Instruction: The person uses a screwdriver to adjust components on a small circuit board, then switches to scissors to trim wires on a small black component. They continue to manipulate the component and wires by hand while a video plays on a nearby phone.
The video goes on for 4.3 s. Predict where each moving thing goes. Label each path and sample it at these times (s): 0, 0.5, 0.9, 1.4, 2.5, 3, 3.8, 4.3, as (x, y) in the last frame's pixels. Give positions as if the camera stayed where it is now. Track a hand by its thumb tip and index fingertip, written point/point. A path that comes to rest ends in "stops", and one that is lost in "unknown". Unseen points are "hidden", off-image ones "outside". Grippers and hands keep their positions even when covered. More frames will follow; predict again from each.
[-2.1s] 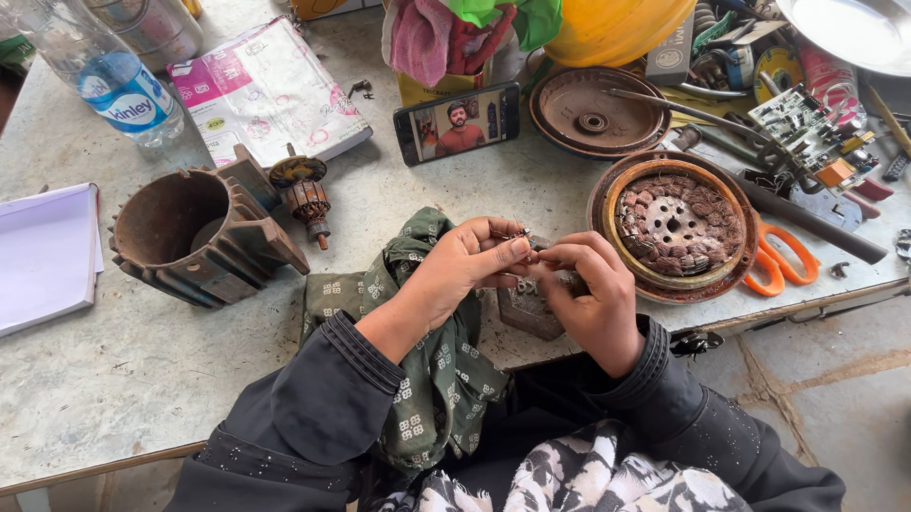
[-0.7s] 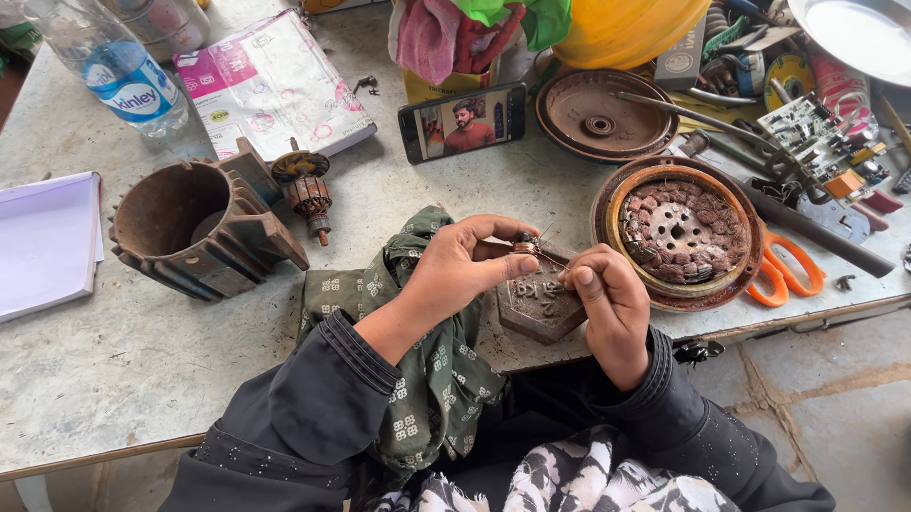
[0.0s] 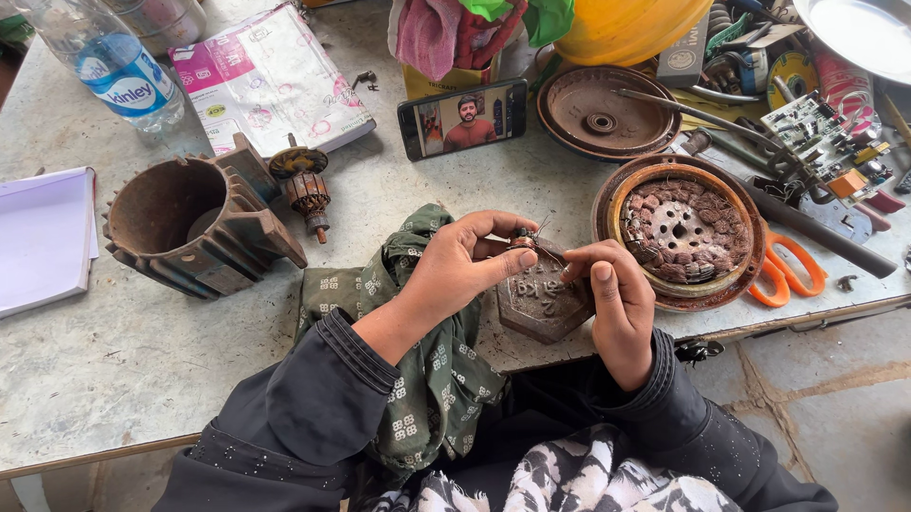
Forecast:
small black component with copper coil: (524, 242) (523, 244) (525, 258) (521, 240) (527, 233) (530, 242) (536, 261) (540, 269)
orange-handled scissors: (770, 256) (770, 256) (770, 256) (772, 252) (814, 342) (621, 355) (613, 351) (611, 347)
left hand: (529, 259)/(531, 228) (531, 264)/(532, 235) (534, 273)/(538, 249) (533, 256)/(531, 234) (535, 248)/(534, 222) (543, 263)/(534, 231) (551, 280)/(544, 246) (555, 292)/(547, 258)
right hand: (601, 263)/(569, 257) (569, 271)/(569, 267) (633, 282)/(630, 281) (777, 276)/(790, 260) (803, 393)/(792, 359) (647, 418)/(623, 393) (641, 409)/(607, 382) (639, 401)/(602, 374)

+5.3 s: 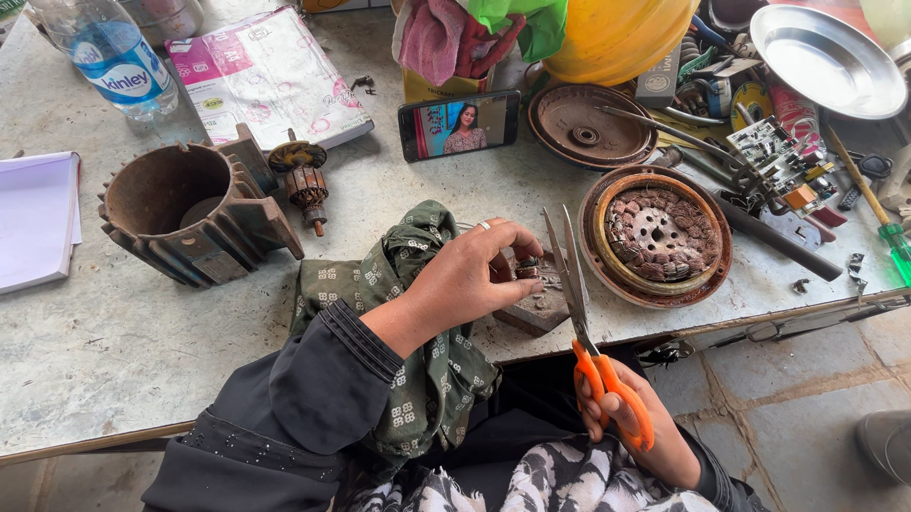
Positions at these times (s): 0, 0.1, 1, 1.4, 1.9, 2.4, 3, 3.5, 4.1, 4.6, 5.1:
small black component with copper coil: (528, 267) (528, 267) (515, 229) (472, 184) (531, 261) (528, 263) (529, 263) (533, 262) (536, 306) (601, 463) (577, 411)
orange-handled scissors: (588, 348) (588, 348) (847, 351) (770, 311) (753, 290) stops
thin copper wire: hidden hidden hidden hidden hidden hidden (560, 274) (572, 268) (609, 346) (652, 437) (589, 414)
left hand: (540, 290)/(535, 258) (539, 290)/(534, 257) (522, 240)/(522, 217) (475, 194)/(476, 175) (539, 278)/(541, 249) (533, 282)/(534, 252) (527, 282)/(531, 257) (534, 282)/(547, 249) (531, 318)/(554, 297) (597, 482)/(620, 442) (569, 420)/(580, 387)
right hand: (610, 394)/(580, 384) (605, 394)/(582, 388) (853, 398)/(854, 370) (766, 346)/(800, 336) (747, 303)/(762, 292) (549, 285)/(559, 265) (578, 284)/(589, 278) (602, 274)/(605, 270) (605, 356)/(612, 351) (706, 406)/(716, 394) (604, 444)/(594, 415)

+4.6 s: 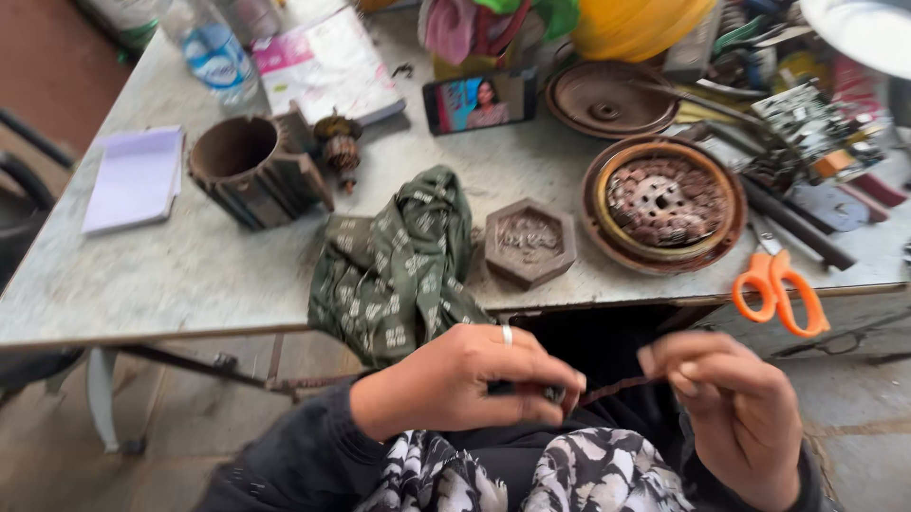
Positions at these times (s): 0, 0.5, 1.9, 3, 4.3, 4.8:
small black component with copper coil: (559, 397) (548, 353) (576, 390) (561, 368) (531, 357) (545, 376)
thin copper wire: (619, 385) (565, 362) hidden hidden (655, 352) hidden
left hand: (554, 414)/(579, 380) (544, 364)/(549, 329) (568, 398)/(581, 376) (540, 359)/(555, 350) (524, 363)/(533, 343) (534, 388)/(540, 365)
right hand: (688, 368)/(696, 354) (584, 397)/(574, 366) (615, 349)/(607, 332) (596, 421)/(582, 333) (745, 351)/(771, 324) (579, 387)/(557, 338)

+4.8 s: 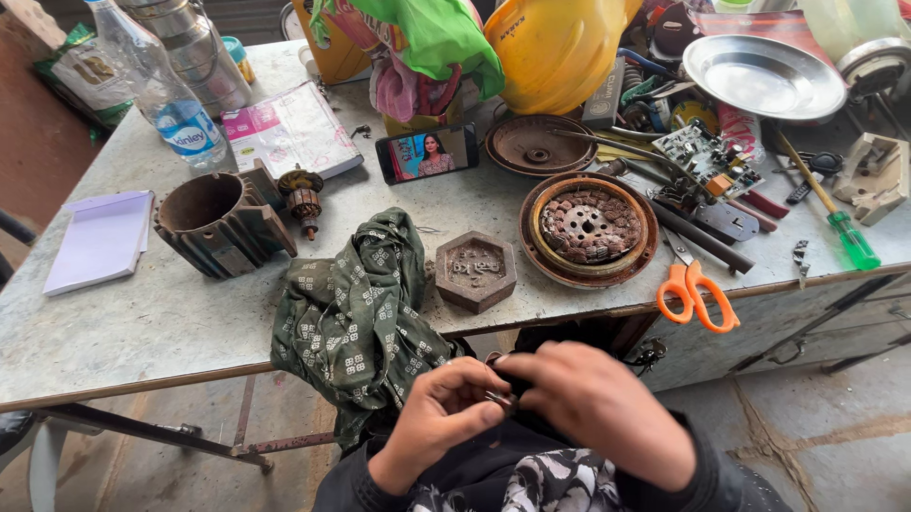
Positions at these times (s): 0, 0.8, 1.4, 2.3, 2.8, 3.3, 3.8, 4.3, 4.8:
small black component with copper coil: (501, 398) (511, 347) (527, 319) (501, 328) (566, 330) (591, 319) (601, 330) (623, 326) (615, 323)
black smartphone: (427, 152) (427, 152) (427, 152) (427, 152) (427, 152) (427, 152) (430, 152) (374, 140) (236, 261)
thin copper wire: hidden hidden (565, 320) (555, 321) (613, 287) (626, 280) (640, 291) (659, 285) (646, 283)
left hand: (491, 411)/(497, 389) (504, 362)/(510, 334) (506, 323)/(514, 304) (486, 336)/(484, 319) (498, 293)/(492, 273) (387, 134)/(367, 109) (402, 138)/(401, 138) (318, 135)/(319, 122) (172, 265)/(176, 257)
right hand: (532, 405)/(507, 359) (522, 365)/(521, 337) (605, 320)/(607, 316) (578, 316)/(582, 317) (641, 274)/(623, 281) (676, 262)/(651, 271) (688, 275)/(665, 284) (702, 278)/(685, 295) (676, 283)/(665, 297)

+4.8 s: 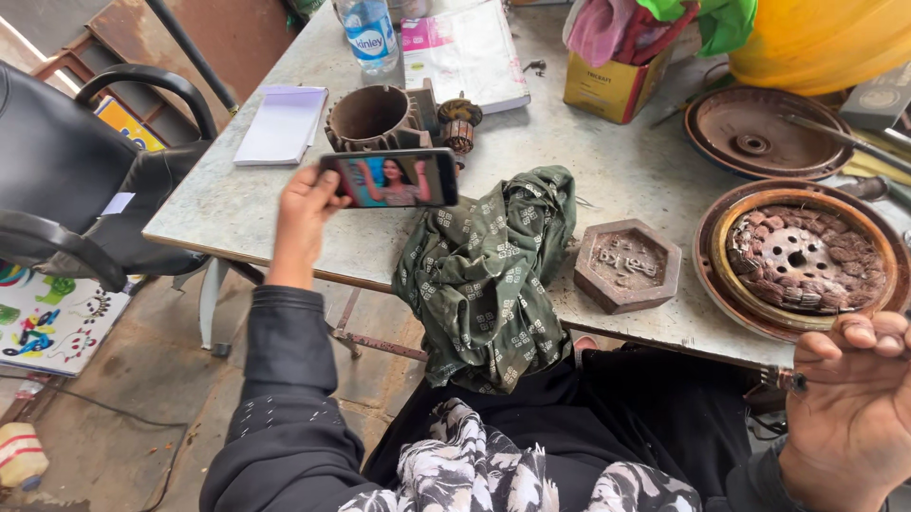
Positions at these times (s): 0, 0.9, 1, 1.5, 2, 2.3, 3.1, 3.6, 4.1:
small black component with copper coil: (780, 378) (791, 423) (778, 423) (737, 447) (744, 433) (695, 426) hidden hidden hidden
black smartphone: (387, 178) (373, 176) (366, 180) (368, 179) stops
thin copper wire: (851, 350) (849, 378) (840, 377) (797, 405) (812, 387) (758, 384) hidden hidden hidden
left hand: (333, 165)/(338, 158) (333, 153)/(327, 152) (327, 157)/(323, 154) (329, 164)/(327, 161) (292, 154)/(285, 144) (538, 356)/(545, 305) (617, 450)/(630, 407) (463, 278)/(459, 269) unknown
right hand: (903, 366)/(876, 377) outside outside (884, 413)/(850, 431) (889, 391)/(854, 422) (843, 381)/(799, 408) (706, 405)/(724, 398) (565, 403)/(566, 375) (597, 341)/(650, 306)

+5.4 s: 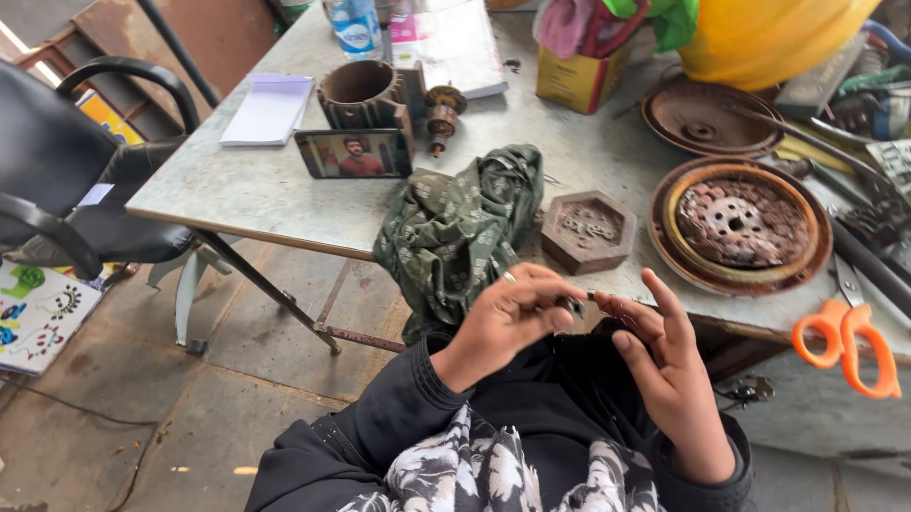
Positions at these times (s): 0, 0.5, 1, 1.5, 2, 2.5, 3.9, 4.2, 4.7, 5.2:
small black component with copper coil: (571, 304) (565, 346) (569, 353) (549, 331) (560, 337) (584, 359) (565, 326) (561, 325) (550, 322) (565, 337)
thin copper wire: hidden (591, 332) (624, 359) (608, 338) (662, 346) (611, 348) (650, 348) (618, 321) (634, 361) (614, 349)
left hand: (567, 321)/(580, 295) (567, 367)/(568, 338) (573, 374)/(567, 342) (542, 342)/(545, 314) (558, 354)/(565, 321) (578, 372)/(588, 348) (559, 348)/(573, 305) (557, 345)/(570, 304) (539, 326)/(555, 314) (553, 338)/(576, 320)
right hand: (616, 336)/(640, 272) (611, 357)/(617, 283) (674, 371)/(670, 290) (599, 371)/(621, 292) (659, 351)/(680, 314) (599, 364)/(589, 326) (626, 338)/(625, 321) (631, 331)/(635, 287) (655, 339)/(601, 324) (601, 353)/(594, 317)

